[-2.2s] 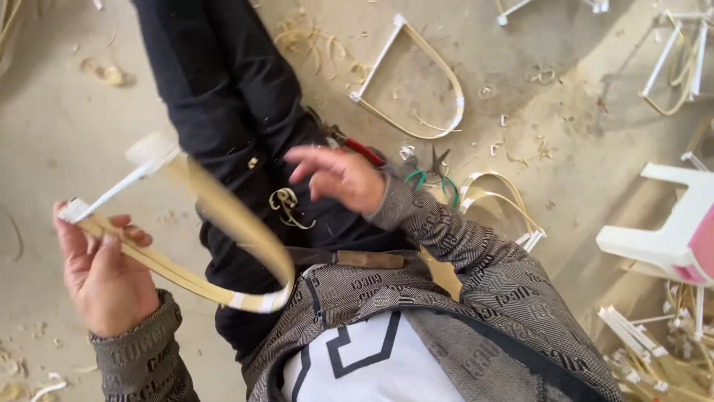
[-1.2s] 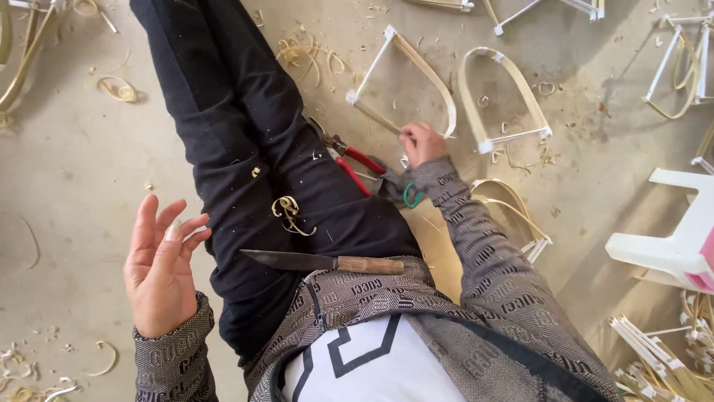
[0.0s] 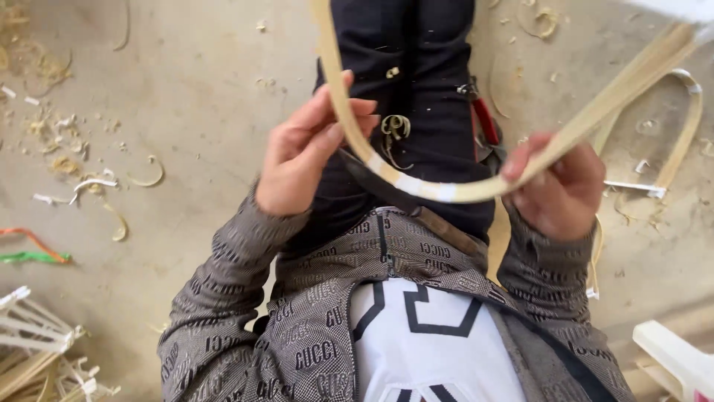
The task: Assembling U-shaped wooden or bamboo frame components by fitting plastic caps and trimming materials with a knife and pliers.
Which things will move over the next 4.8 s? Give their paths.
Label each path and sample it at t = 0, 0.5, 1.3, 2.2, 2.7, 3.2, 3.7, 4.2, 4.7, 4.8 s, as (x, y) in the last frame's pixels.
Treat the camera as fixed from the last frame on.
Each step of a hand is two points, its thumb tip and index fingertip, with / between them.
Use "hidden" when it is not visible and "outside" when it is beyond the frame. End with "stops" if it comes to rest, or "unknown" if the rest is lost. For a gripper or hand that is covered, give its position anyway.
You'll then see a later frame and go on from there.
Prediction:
U-shaped bamboo frame with white crossbar: (491, 95) (467, 116) (341, 113) (359, 182) (384, 171) (374, 182) (343, 187) (391, 200) (371, 187) (360, 162)
knife with wooden handle: (415, 210) (411, 195) (404, 174) (369, 192) (352, 201) (341, 206) (356, 205) (371, 204) (366, 206) (365, 207)
left hand: (342, 129)/(348, 76) (375, 154)/(387, 111) (305, 175)/(318, 149) (300, 229)/(317, 220) (318, 195)/(334, 181) (320, 202)/(335, 188) (299, 235)/(312, 226) (312, 231)/(326, 216) (305, 223)/(322, 209) (304, 216)/(320, 199)
right hand: (537, 174)/(534, 138) (480, 225)/(461, 198) (389, 166)/(372, 149) (377, 178)/(369, 138) (361, 199)/(339, 178) (353, 211)/(337, 184) (388, 187)/(371, 159) (359, 200)/(348, 194) (382, 176)/(371, 155) (383, 176)/(367, 154)

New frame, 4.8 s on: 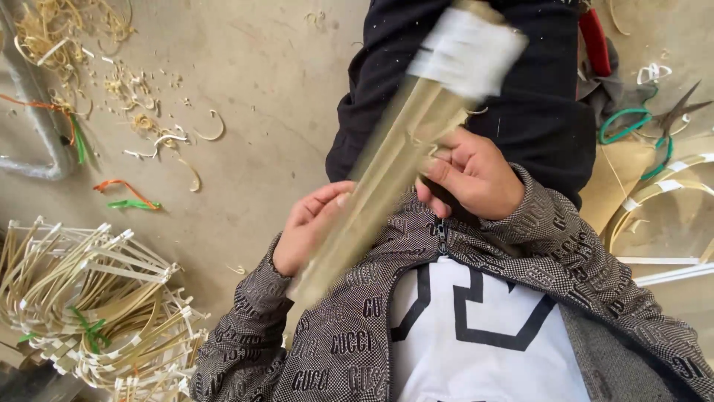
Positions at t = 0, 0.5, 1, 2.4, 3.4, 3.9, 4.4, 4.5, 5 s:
U-shaped bamboo frame with white crossbar: (399, 156) (488, 169) (418, 217) (396, 265) (372, 287) (363, 232) (301, 141) (281, 139) (374, 183)
knife with wooden handle: (408, 198) (402, 201) (421, 172) (412, 213) (444, 219) hidden hidden hidden (446, 136)
left hand: (343, 209)/(360, 189) (361, 168)/(381, 165) (333, 213)/(351, 207) (355, 218)/(374, 207) (334, 237)/(351, 221) (336, 209)/(358, 199) (347, 191)/(369, 182) (348, 185)/(375, 182) (333, 188)/(350, 167)
right hand: (427, 168)/(410, 143) (395, 195)/(388, 160) (422, 168)/(410, 153) (408, 199)/(398, 188) (425, 193)/(407, 183) (421, 204)/(427, 150) (433, 135)/(408, 103) (447, 108)/(424, 67) (442, 155)/(438, 98)

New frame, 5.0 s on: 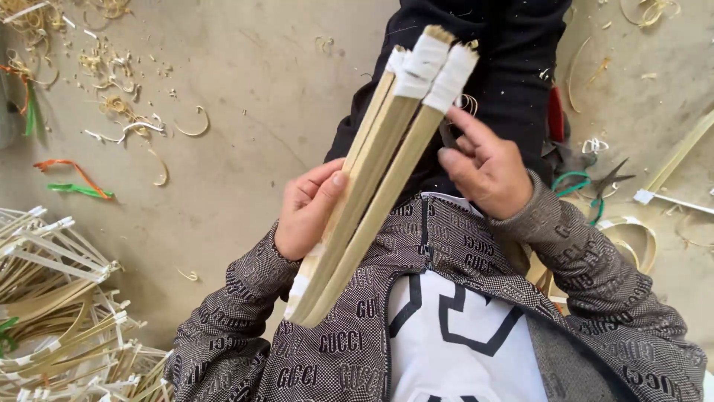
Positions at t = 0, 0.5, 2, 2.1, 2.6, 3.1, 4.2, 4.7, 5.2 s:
U-shaped bamboo frame with white crossbar: (377, 179) (477, 86) (662, 80) (556, 78) (456, 88) (396, 115) (503, 166) (532, 220) (535, 251)
knife with wooden handle: (452, 143) (457, 194) (457, 194) (457, 194) (457, 194) (425, 184) (407, 213) (428, 213) (421, 230)
left hand: (337, 177)/(355, 160) (364, 196)/(363, 144) (417, 122)/(424, 63) (398, 113)/(407, 59) (331, 115)/(347, 116) (340, 129)/(360, 113) (375, 140)/(400, 129) (370, 158)/(390, 150) (370, 176)/(391, 172)
right hand: (447, 160)/(449, 106) (465, 138)/(453, 87) (705, 171)/(710, 148) (583, 197)/(579, 183) (464, 232)/(456, 210) (416, 174)/(426, 130) (397, 205)/(392, 161) (424, 202)/(415, 159) (421, 218)/(414, 183)

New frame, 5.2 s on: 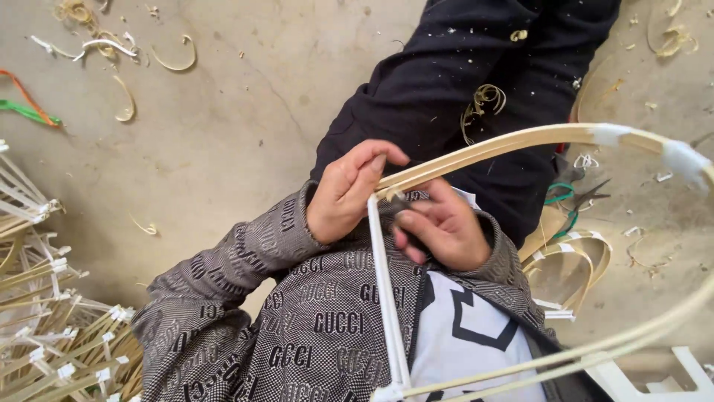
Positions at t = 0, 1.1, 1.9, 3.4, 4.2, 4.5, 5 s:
U-shaped bamboo frame with white crossbar: (530, 262) (483, 265) (459, 284) (337, 253) (346, 256) (335, 228) (269, 104)
knife with wooden handle: (411, 226) (460, 218) (423, 228) hidden hidden (422, 189) (455, 195)
left hand: (376, 163)/(397, 163) (367, 189)/(380, 199) (340, 217)/(357, 223) (343, 208)/(358, 193) (348, 210)/(364, 195) (350, 192)/(371, 179) (360, 177)/(386, 177)
right hand: (414, 214)/(411, 178) (455, 194)/(459, 162) (420, 212)/(411, 186) (407, 190)/(388, 179) (411, 197)/(397, 202) (402, 202)/(440, 145) (432, 146)/(427, 112)

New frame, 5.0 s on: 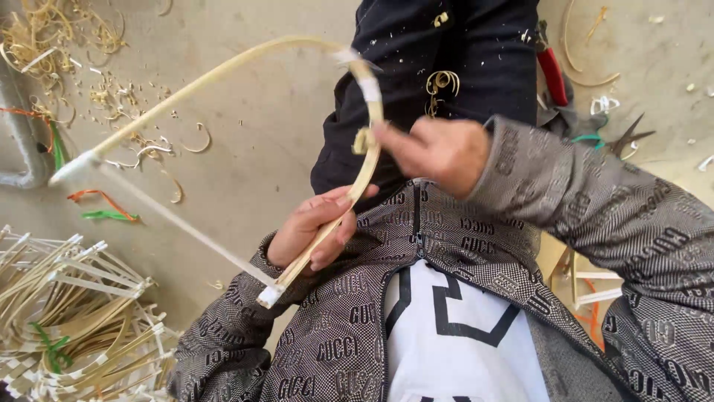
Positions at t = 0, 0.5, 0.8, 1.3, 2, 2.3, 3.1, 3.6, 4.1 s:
U-shaped bamboo frame with white crossbar: (240, 162) (329, 216) (312, 235) (430, 232) (384, 250) (366, 264) (398, 222) (340, 116) (339, 112)
knife with wooden handle: (440, 190) (476, 187) (460, 203) (434, 202) (399, 182) (394, 176) (403, 177) (483, 174) (481, 168)
left hand: (340, 199)/(370, 191) (338, 200)/(361, 178) (340, 173)/(365, 152) (363, 168)/(377, 147) (365, 175)/(378, 149) (356, 186)/(370, 162) (360, 182)/(377, 162) (359, 202)/(377, 181) (356, 193)/(401, 200)
right hand: (401, 150)/(378, 122) (421, 128)/(390, 103) (414, 146)/(382, 130) (394, 171)/(383, 140) (387, 174)/(376, 147) (389, 173)/(379, 167) (390, 200)/(392, 145) (433, 111)/(415, 67) (444, 103)/(411, 82)

